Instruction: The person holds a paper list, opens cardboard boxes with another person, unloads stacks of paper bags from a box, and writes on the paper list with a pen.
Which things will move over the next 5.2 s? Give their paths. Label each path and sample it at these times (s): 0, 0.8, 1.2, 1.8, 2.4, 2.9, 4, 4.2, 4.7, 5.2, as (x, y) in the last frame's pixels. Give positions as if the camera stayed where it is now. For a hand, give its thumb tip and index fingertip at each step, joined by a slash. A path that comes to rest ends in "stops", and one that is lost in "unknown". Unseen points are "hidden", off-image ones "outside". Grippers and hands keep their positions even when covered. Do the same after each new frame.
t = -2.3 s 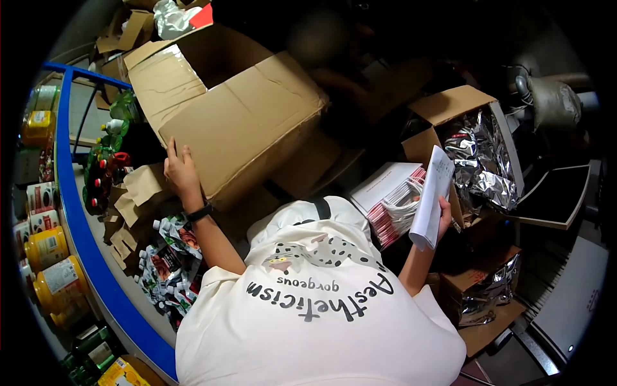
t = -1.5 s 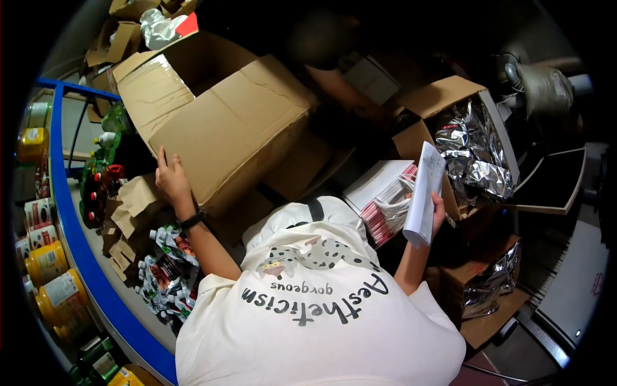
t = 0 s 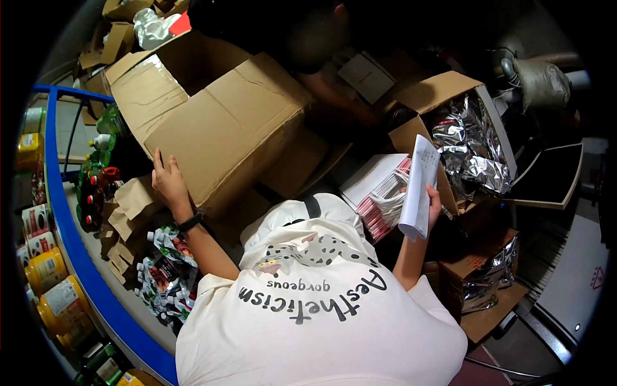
folded white paper list: (419, 188) (447, 149) (419, 109) (454, 132) (440, 158) stops
black pen: (443, 211) hidden hidden hidden hidden hidden hidden hidden hidden (454, 197)
stack of white and red paper bags: (378, 195) (384, 179) (366, 151) (366, 151) hidden hidden hidden hidden hidden hidden
right hand: (432, 186)/(419, 177) (462, 147)/(444, 139) (441, 111)/(418, 97) (471, 135)/(459, 111) (457, 160)/(440, 148) (459, 159)/(443, 155) (461, 153)/(445, 152) (455, 158)/(448, 147) stops

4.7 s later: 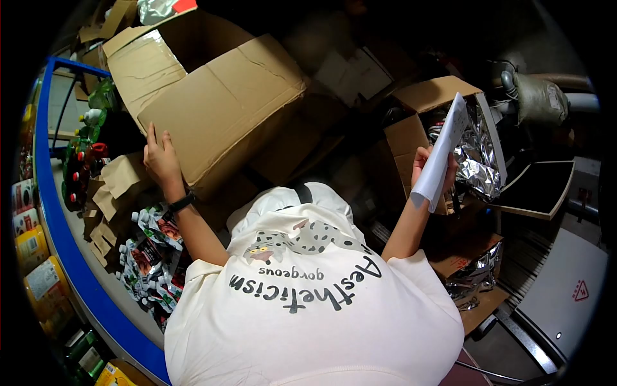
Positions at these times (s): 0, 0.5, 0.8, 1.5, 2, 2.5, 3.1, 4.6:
folded white paper list: (441, 153) (439, 152) (440, 154) (441, 154) (441, 153) (437, 153) (437, 155) (367, 68)
black pen: hidden (450, 195) (451, 196) (452, 197) (452, 195) (451, 195) (450, 197) (392, 129)
large brown cardboard box: (204, 97) (204, 97) (204, 97) (204, 97) (204, 97) (204, 97) (204, 97) (196, 107)
left hand: (165, 132)/(151, 122) (166, 131)/(151, 122) (166, 131)/(152, 122) (165, 131)/(151, 121) (166, 131)/(151, 122) (165, 132)/(151, 124) (165, 131)/(151, 121) (175, 149)/(161, 143)
right hand: (458, 154)/(444, 149) (455, 153)/(443, 147) (455, 157)/(447, 149) (457, 155)/(444, 148) (456, 153)/(444, 147) (450, 155)/(443, 149) (452, 155)/(441, 148) (377, 77)/(368, 60)

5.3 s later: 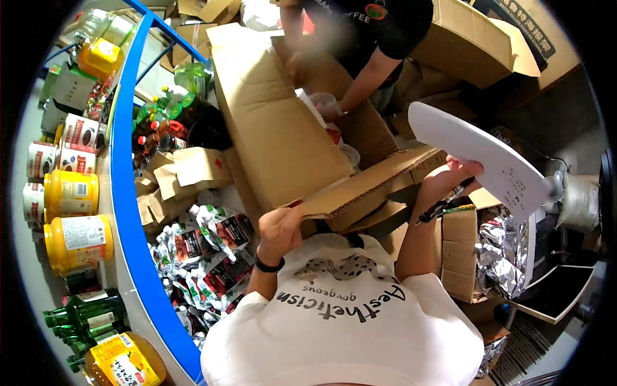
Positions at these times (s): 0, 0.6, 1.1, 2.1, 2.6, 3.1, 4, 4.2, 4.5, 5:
folded white paper list: (480, 157) (410, 156) (388, 204) (402, 213) (405, 204) (408, 191) (412, 203) (400, 198) (324, 216) (287, 209)
black pen: (445, 201) (406, 213) (421, 188) (408, 252) (408, 243) (408, 235) (410, 250) (417, 246) (372, 245) (336, 170)
large brown cardboard box: (310, 140) (318, 147) (370, 154) (355, 156) (325, 156) (298, 145) (294, 144) stops
left hand: (295, 217)/(301, 206) (302, 223)/(305, 217) (372, 276)/(373, 269) (370, 162)/(367, 155) (255, 180)/(258, 173) (196, 198)/(193, 188) (268, 221)/(285, 206) (285, 201)/(289, 181) (309, 213)/(317, 186) (293, 209)/(301, 204)
right hand: (477, 165)/(467, 157) (405, 168)/(413, 158) (400, 188)/(408, 184) (402, 203)/(416, 202) (404, 201)/(416, 196) (408, 202)/(410, 190) (413, 208)/(409, 209) (404, 207)/(403, 208) (360, 216)/(348, 210) (334, 150)/(341, 144)

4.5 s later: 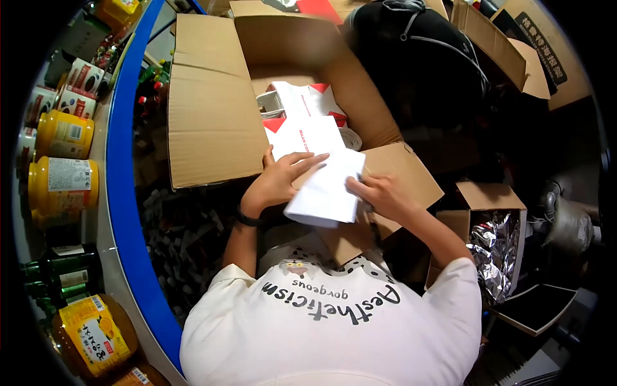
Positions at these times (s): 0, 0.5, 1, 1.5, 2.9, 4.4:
folded white paper list: (326, 188) (289, 176) (302, 179) (310, 175) (310, 180) (311, 175)
black pen: (372, 224) (342, 145) (285, 149) (298, 149) (294, 154) (299, 147)
stack of white and red paper bags: (306, 139) (306, 139) (306, 139) (306, 139) (308, 138) (479, 127)
left hand: (310, 184)/(323, 157) (296, 176)/(304, 173) (293, 166)/(297, 150) (298, 168)/(304, 167) (300, 171)/(308, 167) (295, 176)/(305, 171)
right hand: (363, 193)/(352, 184) (343, 125)/(351, 120) (291, 142)/(291, 134) (360, 126)/(359, 117) (361, 117)/(359, 114) (588, 146)/(581, 122)

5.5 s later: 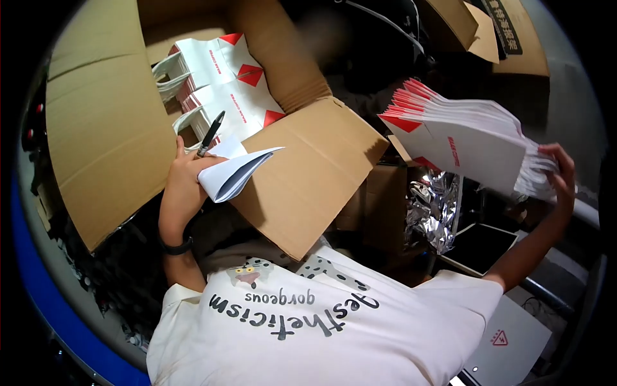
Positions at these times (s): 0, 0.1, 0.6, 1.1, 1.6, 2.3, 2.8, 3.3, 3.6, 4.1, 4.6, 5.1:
stack of white and red paper bags: (460, 138) (453, 134) (386, 138) (396, 137) (405, 124) (401, 94) (400, 85) hidden hidden hidden hidden hidden
stack of white and red paper bags: (234, 109) (234, 109) (234, 109) (234, 109) (234, 109) (234, 109) (234, 109) (234, 109) (234, 109) (221, 103) (264, 71) (403, 73)
right hand: (553, 177)/(544, 154) (540, 163)/(534, 143) (434, 176)/(425, 158) (440, 147)/(436, 133) (460, 120)/(457, 107) (466, 83)/(465, 73) (328, 79)/(320, 69) (197, 171)/(191, 156) (190, 167)/(190, 153) (199, 144)/(201, 142) (270, 58)/(275, 59) (519, 121)/(503, 112)

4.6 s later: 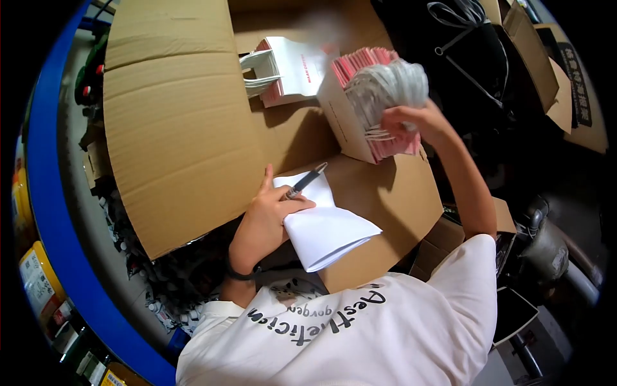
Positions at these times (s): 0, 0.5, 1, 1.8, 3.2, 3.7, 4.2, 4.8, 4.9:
stack of white and red paper bags: (366, 106) (500, 155) (497, 178) (488, 175) (464, 121) hidden hidden hidden hidden
stack of white and red paper bags: (297, 70) (297, 70) (297, 70) (297, 70) (297, 70) (297, 70) (308, 71) (312, 64) (319, 60)
left hand: (303, 215)/(312, 204) (302, 214)/(316, 208) (308, 216)/(319, 210) (307, 219)/(319, 213) (305, 212)/(315, 202) (300, 204)/(313, 191) (299, 208)/(313, 198) (300, 216)/(310, 208) (300, 215)/(310, 210)
right hand: (387, 111)/(391, 112) (573, 262)/(566, 248) (503, 292)/(516, 261) (549, 205)/(544, 217) (328, 93)/(325, 75) (251, 92)/(251, 87) (250, 93)/(251, 92) (269, 79)/(276, 68) (287, 62)/(291, 50)

